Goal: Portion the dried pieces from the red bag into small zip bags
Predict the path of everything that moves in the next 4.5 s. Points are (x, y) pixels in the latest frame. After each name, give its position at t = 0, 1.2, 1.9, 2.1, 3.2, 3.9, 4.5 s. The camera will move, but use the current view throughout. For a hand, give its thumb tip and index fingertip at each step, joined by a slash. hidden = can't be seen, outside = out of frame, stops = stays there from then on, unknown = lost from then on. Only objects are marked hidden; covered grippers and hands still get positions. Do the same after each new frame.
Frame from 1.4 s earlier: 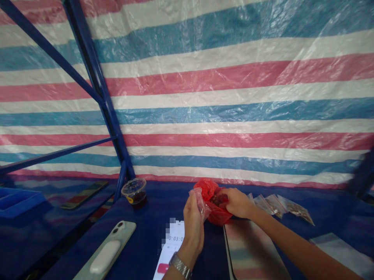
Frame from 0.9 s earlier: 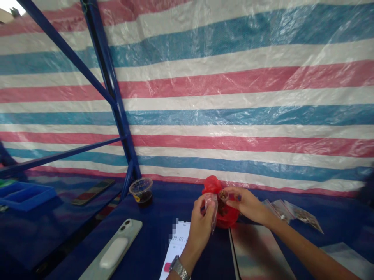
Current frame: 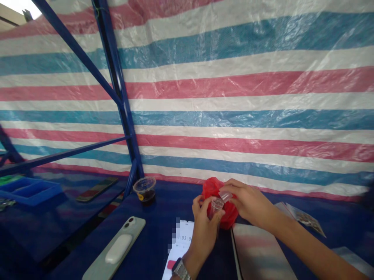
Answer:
small clear scoop cup: (225, 197) (225, 200) (222, 200) (223, 199) (227, 196) (226, 197) (227, 207)
small zip bag of dried pieces: (217, 208) (213, 200) (211, 201) (213, 203) (215, 209) (217, 210) (224, 234)
left hand: (218, 210)/(216, 199) (218, 191)/(217, 195) (215, 191)/(216, 196) (213, 190)/(217, 197) (218, 205)/(215, 196) (222, 210)/(221, 199) (223, 218)/(223, 218)
right hand: (234, 198)/(217, 195) (233, 201)/(223, 195) (229, 200)/(219, 199) (229, 202)/(218, 202) (229, 200)/(221, 196) (233, 197)/(218, 192) (231, 209)/(223, 208)

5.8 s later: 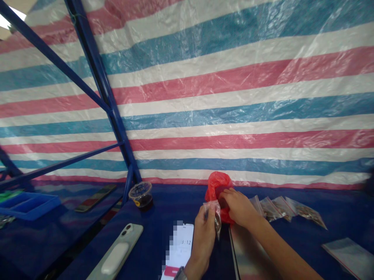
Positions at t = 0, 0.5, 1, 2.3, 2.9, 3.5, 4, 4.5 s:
small clear scoop cup: hidden (224, 201) (220, 195) (222, 201) (220, 201) (217, 198) (226, 194) (224, 199)
small zip bag of dried pieces: (214, 217) (212, 216) (209, 211) (213, 216) (209, 211) (210, 211) (207, 208) (205, 208)
left hand: (215, 201)/(218, 204) (212, 200)/(216, 204) (215, 205)/(213, 202) (217, 201)/(217, 207) (213, 200)/(214, 204) (219, 208)/(216, 199) (213, 205)/(211, 199) (209, 198)/(211, 196)
right hand: (234, 207)/(221, 202) (231, 208)/(218, 203) (225, 200)/(216, 195) (231, 202)/(218, 198) (225, 204)/(215, 200) (225, 200)/(214, 202) (233, 194)/(221, 191) (233, 199)/(223, 192)

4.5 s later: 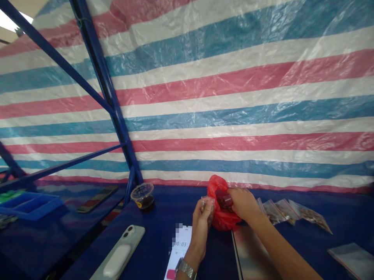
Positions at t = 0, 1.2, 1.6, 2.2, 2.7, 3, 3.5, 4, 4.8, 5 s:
red plastic bag of dried pieces: (222, 204) (222, 204) (222, 204) (222, 204) (222, 204) (222, 204) (222, 204) (212, 200) (222, 202) (221, 204)
small clear scoop cup: (226, 201) (217, 197) (215, 200) (220, 203) (220, 200) stops
small zip bag of dried pieces: (208, 210) (211, 209) (209, 210) (201, 202) (236, 214) (267, 264) (266, 260) stops
left hand: (212, 200)/(213, 198) (217, 208)/(212, 199) (215, 209)/(211, 200) (205, 201)/(199, 189) unknown
right hand: (236, 201)/(225, 194) (226, 199)/(213, 196) (222, 202)/(211, 197) (222, 202)/(217, 198) (246, 212)/(248, 219) (274, 244)/(279, 256) (280, 226)/(273, 225) (227, 198)/(227, 198) (233, 181)/(223, 179) (237, 189)/(227, 192)

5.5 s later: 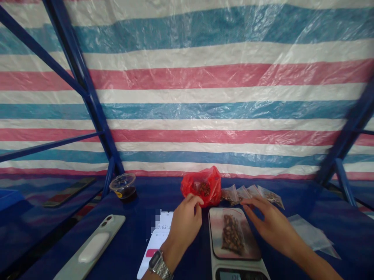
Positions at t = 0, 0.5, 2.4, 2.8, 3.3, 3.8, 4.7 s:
small zip bag of dried pieces: (233, 234) (233, 230) (204, 194) (228, 221) (234, 237) (234, 237) (231, 227)
left hand: (196, 204)/(206, 206) (199, 203)/(205, 192) (200, 196)/(200, 185) (206, 203)/(213, 195) (203, 203)/(211, 213) (206, 205)/(213, 215) (213, 208)/(218, 206)
right hand: (245, 206)/(240, 206) (236, 208)/(235, 214) (206, 183)/(203, 185) (230, 203)/(228, 204) (255, 200)/(251, 202) (252, 199)/(246, 199) (237, 206)/(236, 211)

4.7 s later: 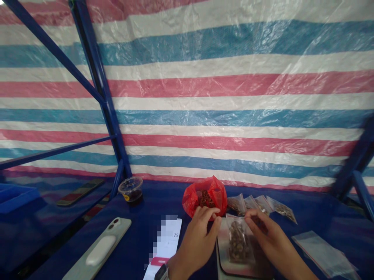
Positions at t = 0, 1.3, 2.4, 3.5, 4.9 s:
small zip bag of dried pieces: (238, 240) (234, 231) (237, 245) (294, 208) (294, 208)
empty clear zip bag: hidden hidden hidden (311, 244) (241, 258)
left hand: (220, 217)/(225, 216) (232, 216)/(233, 222) (238, 224)/(239, 238) (216, 209)/(223, 214) (255, 274)/(249, 242)
right hand: (245, 216)/(244, 222) (237, 216)/(240, 208) (237, 227)/(241, 218) (311, 250)/(309, 252) unknown

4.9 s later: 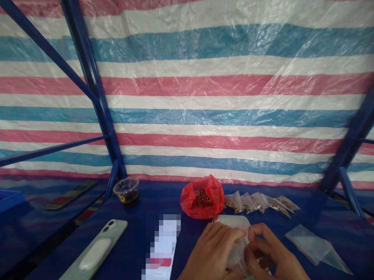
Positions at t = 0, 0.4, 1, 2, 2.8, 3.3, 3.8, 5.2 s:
small clear scoop cup: hidden hidden hidden (205, 196) (217, 193) hidden hidden hidden
empty clear zip bag: (238, 254) (230, 256) (212, 223) (202, 233) (209, 231) (208, 213) (203, 214) (199, 217)
left hand: (253, 267)/(246, 237) (246, 277)/(238, 237) (215, 225)/(215, 210) (206, 223)/(207, 225) (219, 236)/(215, 224) (214, 204)/(214, 211) (210, 202)/(211, 208) (203, 203)/(206, 212)

